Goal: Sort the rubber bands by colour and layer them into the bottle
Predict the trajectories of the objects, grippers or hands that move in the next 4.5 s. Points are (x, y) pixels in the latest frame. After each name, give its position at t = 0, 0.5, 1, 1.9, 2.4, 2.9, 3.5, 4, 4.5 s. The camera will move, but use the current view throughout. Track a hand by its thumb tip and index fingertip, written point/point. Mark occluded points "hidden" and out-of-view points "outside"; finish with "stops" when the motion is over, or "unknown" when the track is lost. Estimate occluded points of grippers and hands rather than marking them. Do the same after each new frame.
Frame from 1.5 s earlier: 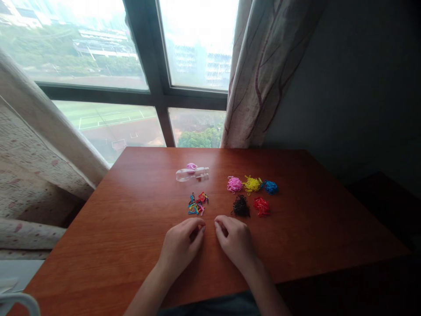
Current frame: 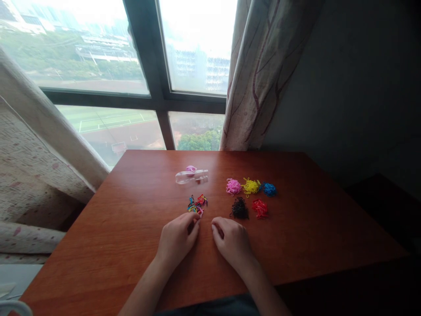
pink rubber band: hidden (201, 212) (202, 209) (205, 208) (204, 211) (236, 185) hidden hidden hidden
pink rubber band: hidden hidden hidden hidden hidden (201, 213) (201, 213) (204, 218) (228, 187)
left hand: (197, 222)/(199, 222) (197, 222)/(200, 222) (197, 223)/(200, 223) (197, 223)/(200, 224) (198, 224)/(201, 223) (198, 223)/(200, 223) (199, 222)/(199, 223) (201, 220)/(200, 223) (227, 193)/(226, 194)
right hand: (217, 226)/(212, 229) (208, 218)/(206, 217) (207, 210)/(205, 211) (212, 208)/(210, 213) (209, 211)/(207, 213) (239, 185)/(238, 186) (224, 224)/(219, 225) (223, 229)/(217, 231) (223, 228)/(217, 230)

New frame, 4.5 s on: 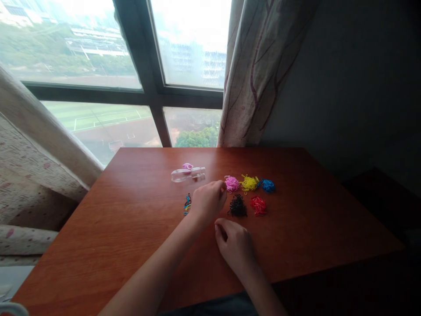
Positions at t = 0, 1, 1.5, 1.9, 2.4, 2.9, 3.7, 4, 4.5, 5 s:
black rubber band: hidden hidden hidden hidden hidden hidden (216, 204) (242, 202) hidden hidden
left hand: (224, 190)/(223, 192) (194, 210)/(194, 209) (195, 215)/(196, 215) (196, 215)/(196, 214) (192, 215)/(193, 211) (197, 206)/(195, 207) (212, 206)/(214, 208) (238, 204)/(243, 203) (209, 209)/(211, 211) (196, 230)/(201, 229)
right hand: (221, 226)/(215, 229) (221, 226)/(216, 229) (220, 227)/(215, 229) (220, 227)/(215, 229) (220, 227)/(216, 230) (220, 227)/(215, 229) (220, 227)/(216, 230) (223, 229)/(220, 233) (221, 227)/(216, 230) (211, 221)/(206, 223)

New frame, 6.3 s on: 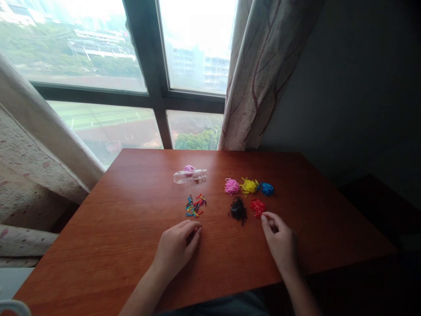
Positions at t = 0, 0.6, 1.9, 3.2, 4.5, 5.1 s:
red rubber band: (263, 215) (258, 207) hidden hidden hidden hidden
red rubber band: (201, 213) (201, 213) (200, 214) (209, 226) (211, 228) (264, 208)
yellow rubber band: hidden hidden (197, 215) (203, 225) stops
left hand: (198, 230)/(201, 231) (198, 231)/(201, 231) (195, 228)/(198, 228) (196, 229)/(200, 225) stops
right hand: (263, 217)/(262, 216) (259, 212)/(257, 208) (205, 216)/(202, 218) (215, 229)/(212, 232) (216, 231)/(214, 236) (266, 207)/(266, 209)

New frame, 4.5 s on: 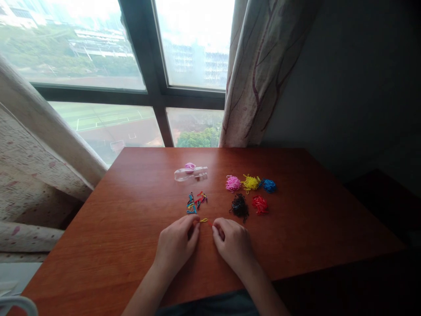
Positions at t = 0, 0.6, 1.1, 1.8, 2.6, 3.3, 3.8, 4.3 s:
red rubber band: (212, 226) (265, 205) hidden hidden hidden hidden hidden hidden
yellow rubber band: (203, 220) (204, 220) (203, 220) (256, 178) hidden hidden hidden hidden
blue rubber band: hidden hidden hidden hidden hidden (192, 213) (191, 212) (201, 218)
left hand: (197, 225)/(199, 221) (196, 226)/(199, 220) (197, 224)/(197, 224) (250, 181)/(250, 179) (188, 207)/(190, 207) (188, 211)/(187, 211) (187, 215)/(187, 213) (194, 222)/(197, 223)
right hand: (217, 228)/(215, 233) (268, 204)/(268, 206) (245, 222)/(241, 225) (224, 233)/(219, 237) (217, 231)/(213, 234) (214, 228)/(210, 231) (214, 228)/(210, 231) (213, 227)/(208, 221)

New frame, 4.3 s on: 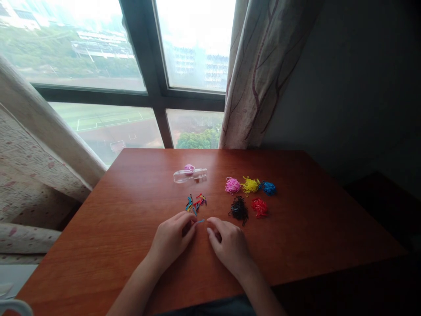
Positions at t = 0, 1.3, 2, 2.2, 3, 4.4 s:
blue rubber band: (200, 221) (265, 199) (272, 188) hidden hidden hidden
black rubber band: hidden hidden hidden hidden (198, 206) (218, 207)
left hand: (193, 225)/(195, 226) (198, 227)/(201, 230) (199, 226)/(200, 230) (197, 225)/(199, 225) (195, 210)/(194, 211) (213, 210)/(212, 212)
right hand: (211, 230)/(206, 223) (268, 200)/(266, 200) (276, 189)/(274, 188) (260, 201)/(256, 200) (226, 229)/(220, 228) (227, 229)/(220, 228)

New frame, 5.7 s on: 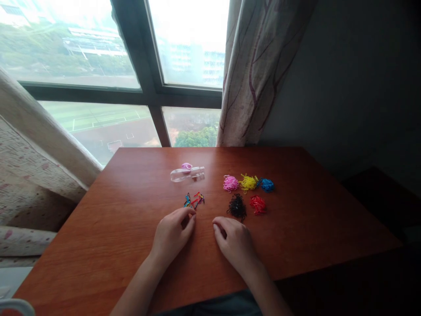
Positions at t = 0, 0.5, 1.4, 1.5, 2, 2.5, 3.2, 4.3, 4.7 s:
pink rubber band: hidden hidden (204, 214) (203, 214) (203, 215) (205, 210) (231, 186) hidden hidden
black rubber band: hidden hidden (204, 217) (204, 217) (204, 217) (205, 217) (205, 217) (218, 213) (239, 199)
left hand: (193, 217)/(195, 218) (193, 218)/(195, 219) (193, 220)/(196, 220) (193, 219)/(196, 219) (193, 219)/(196, 220) (194, 220)/(196, 220) (194, 221)/(196, 221) (211, 215)/(213, 216) (235, 204)/(237, 205)
right hand: (218, 226)/(213, 227) (205, 206)/(204, 201) (208, 209)/(205, 212) (208, 208)/(205, 206) (207, 216)/(207, 217) (211, 210)/(209, 212) (234, 188)/(233, 189) (224, 232)/(220, 238) (225, 233)/(223, 240)

